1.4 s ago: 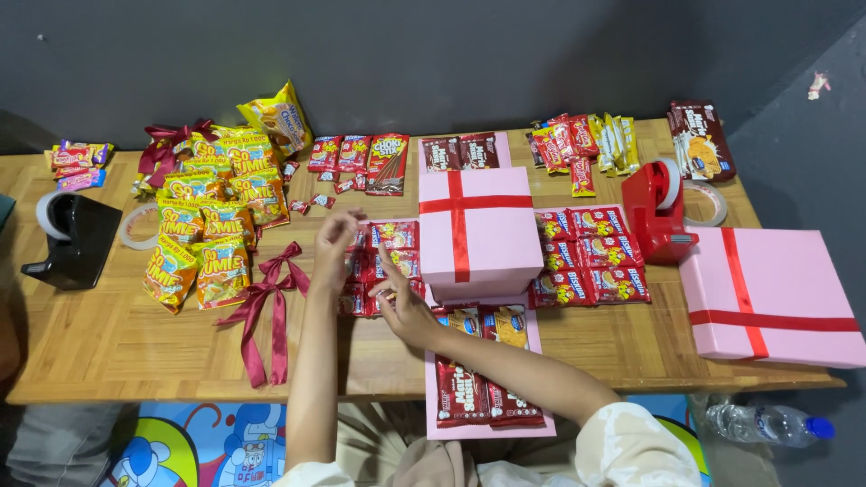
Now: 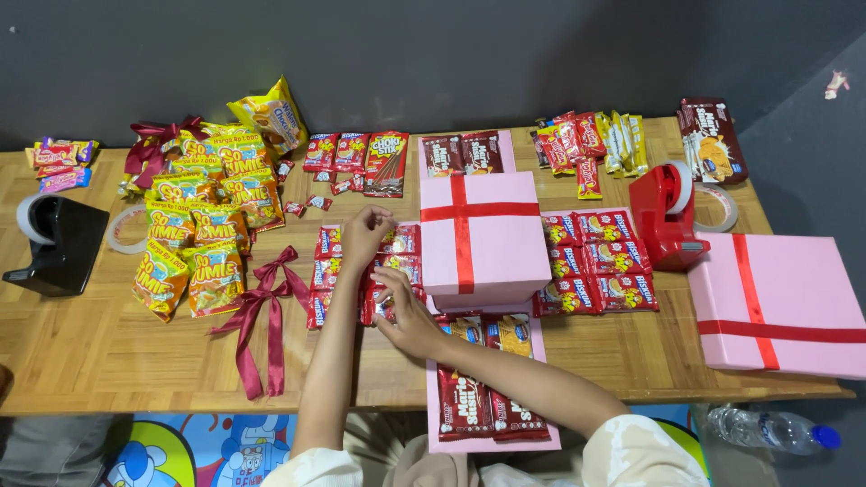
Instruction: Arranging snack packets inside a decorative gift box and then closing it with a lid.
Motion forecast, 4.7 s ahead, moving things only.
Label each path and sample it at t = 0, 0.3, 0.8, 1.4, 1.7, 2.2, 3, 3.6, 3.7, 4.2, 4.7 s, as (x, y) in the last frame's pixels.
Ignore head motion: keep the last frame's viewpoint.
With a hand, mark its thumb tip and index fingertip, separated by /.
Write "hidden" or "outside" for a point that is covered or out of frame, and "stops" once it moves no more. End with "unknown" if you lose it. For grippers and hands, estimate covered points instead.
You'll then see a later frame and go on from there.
left hand: (392, 224)/(389, 217) (392, 225)/(391, 220) (393, 227)/(389, 219) (398, 225)/(386, 209) (399, 225)/(390, 223) (397, 225)/(392, 223) (395, 227)/(388, 224) (386, 208)/(384, 200) (376, 204)/(379, 195) (588, 320)/(596, 294) (578, 293)/(560, 253)
right hand: (375, 313)/(370, 278) (375, 313)/(369, 277) (376, 312)/(370, 277) (376, 312)/(371, 276) (376, 311)/(370, 275) (374, 312)/(369, 278) (379, 309)/(368, 285) (403, 316)/(389, 322) (451, 321)/(432, 323) (583, 223)/(575, 218) (557, 235)/(548, 215)

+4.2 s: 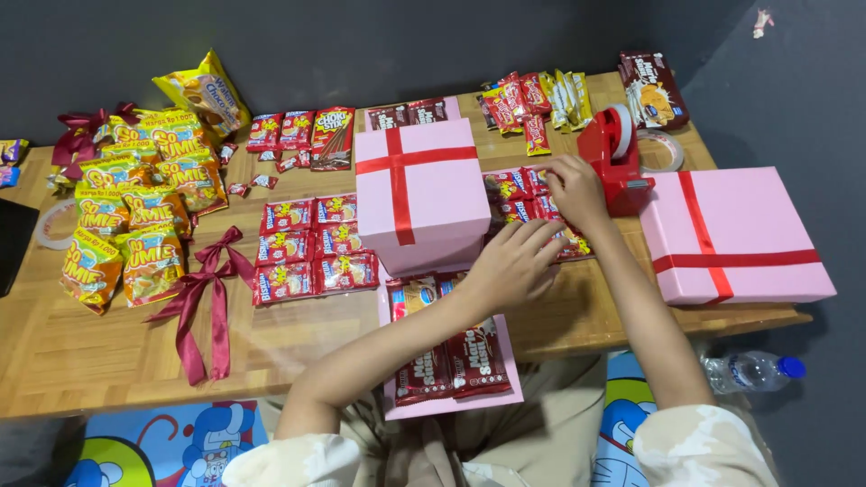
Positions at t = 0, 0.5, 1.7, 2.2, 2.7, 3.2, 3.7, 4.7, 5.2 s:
left hand: (558, 267)/(564, 237) (549, 248)/(527, 209) (550, 254)/(528, 214) (548, 254)/(527, 213) (549, 254)/(528, 213) (549, 253)/(527, 212) (547, 253)/(526, 213) (547, 252)/(536, 214) (545, 252)/(538, 223)
right hand: (548, 175)/(540, 169) (523, 190)/(513, 170) (535, 191)/(540, 164) (535, 186)/(548, 153) (538, 177)/(549, 148) (537, 178)/(543, 154) (540, 180)/(539, 158) (543, 187)/(530, 190) (559, 183)/(551, 185)

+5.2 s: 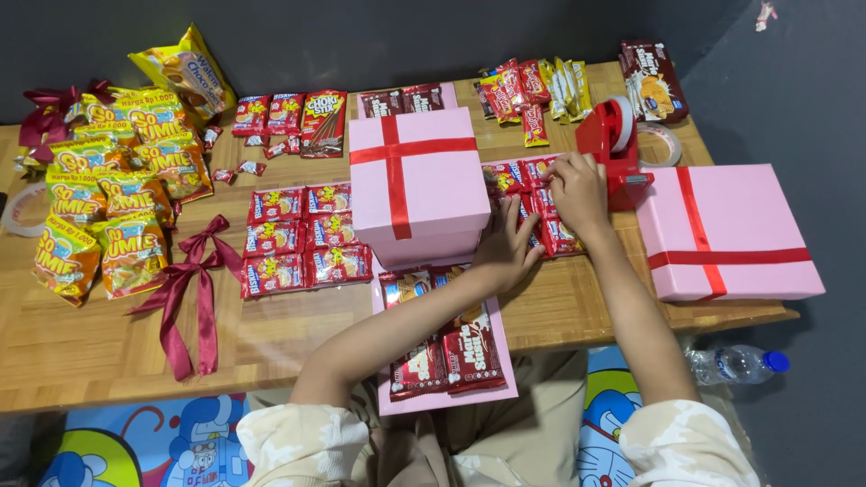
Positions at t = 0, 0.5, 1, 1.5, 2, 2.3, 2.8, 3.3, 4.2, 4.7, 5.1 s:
left hand: (541, 249)/(535, 219) (539, 247)/(541, 225) (545, 252)/(544, 223) (545, 252)/(555, 216) (524, 173)/(534, 129) (363, 45)/(363, 23) (374, 66)/(363, 50) (400, 95)/(389, 69) (398, 99)/(387, 68) (401, 110)/(393, 79) (400, 113)/(394, 80)
right hand: (557, 178)/(548, 180) (556, 186)/(553, 194) (537, 169)/(535, 150) (523, 179)/(518, 164) (503, 200)/(495, 178) (509, 196)/(501, 174) (420, 84)/(417, 77) (403, 83)/(400, 61) (400, 100)/(394, 68) (406, 107)/(402, 76) (407, 110)/(403, 77)

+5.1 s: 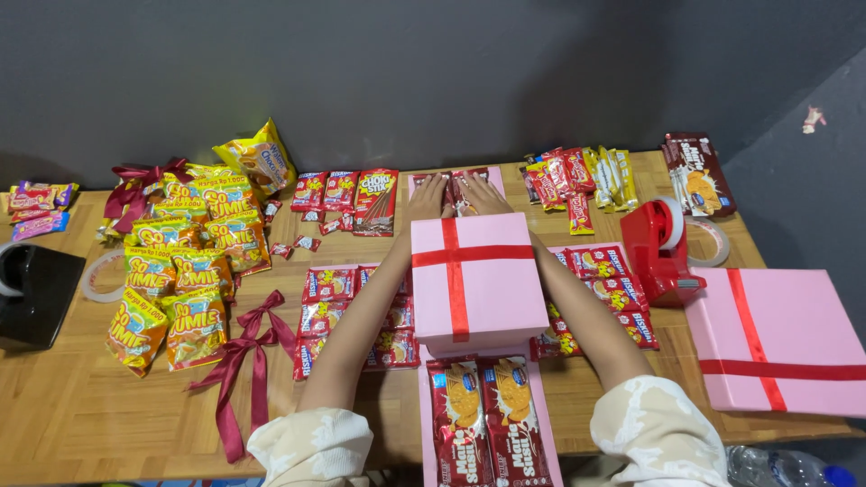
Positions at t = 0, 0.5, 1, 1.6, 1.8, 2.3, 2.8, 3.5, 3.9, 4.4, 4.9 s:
left hand: (449, 205)/(445, 175) (449, 209)/(444, 180) (419, 205)/(431, 174) (385, 305)/(372, 277) (385, 311)/(371, 281) (382, 305)/(369, 275) (334, 303)/(340, 282) (352, 309)/(348, 282) stops
right hand: (458, 209)/(456, 178) (460, 208)/(461, 178) (461, 206)/(464, 178) (464, 202)/(460, 181) (470, 199)/(462, 178) (520, 158)/(507, 141) (346, 365)/(343, 351) (353, 323)/(358, 285) (354, 322)/(357, 283) (347, 326)/(353, 287) (343, 325)/(355, 286)

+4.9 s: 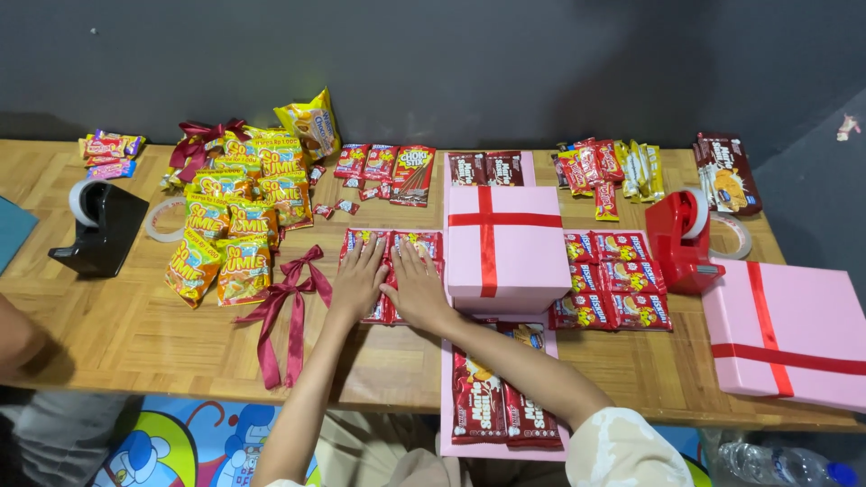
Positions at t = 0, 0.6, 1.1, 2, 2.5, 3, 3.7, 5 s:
left hand: (386, 267)/(384, 241) (348, 270)/(348, 251) (360, 270)/(365, 249) (361, 269)/(369, 249) (384, 278)/(378, 248) (412, 286)/(414, 262) (416, 277)/(416, 262) (375, 256)/(383, 241)
right hand: (380, 283)/(392, 249) (386, 281)/(386, 254) (386, 282)/(371, 264) (405, 313)/(394, 300) (419, 326)/(404, 304) stops

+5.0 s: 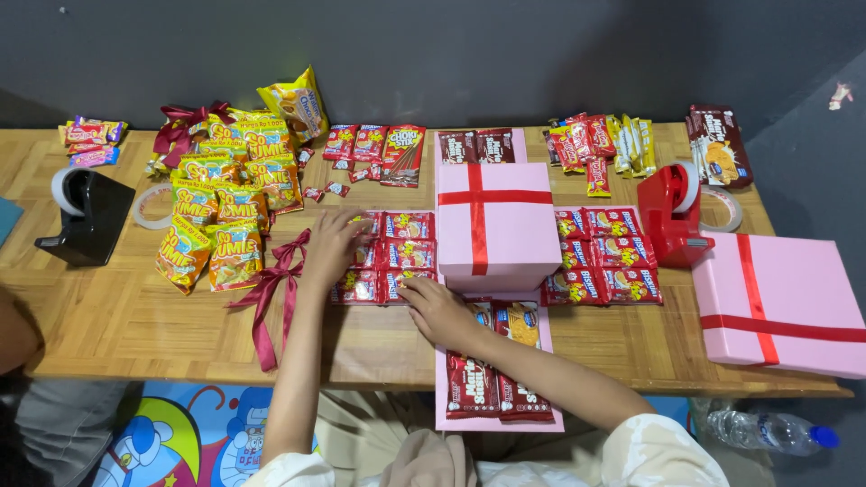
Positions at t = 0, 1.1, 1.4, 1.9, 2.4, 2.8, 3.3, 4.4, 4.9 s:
left hand: (365, 238)/(373, 223) (368, 244)/(370, 231) (370, 271)/(370, 236) (378, 265)/(386, 244) (538, 340)/(551, 328) (569, 339)/(570, 292) (568, 334)/(568, 289) (593, 320)/(601, 283) (616, 294)/(615, 276)
right hand: (414, 310)/(400, 290) (413, 309)/(399, 290) (413, 308)/(399, 289) (431, 326)/(409, 297) (571, 256)/(564, 238) (565, 261)/(559, 232) (566, 266)/(558, 238) (612, 286)/(603, 223) (597, 261)/(605, 220)

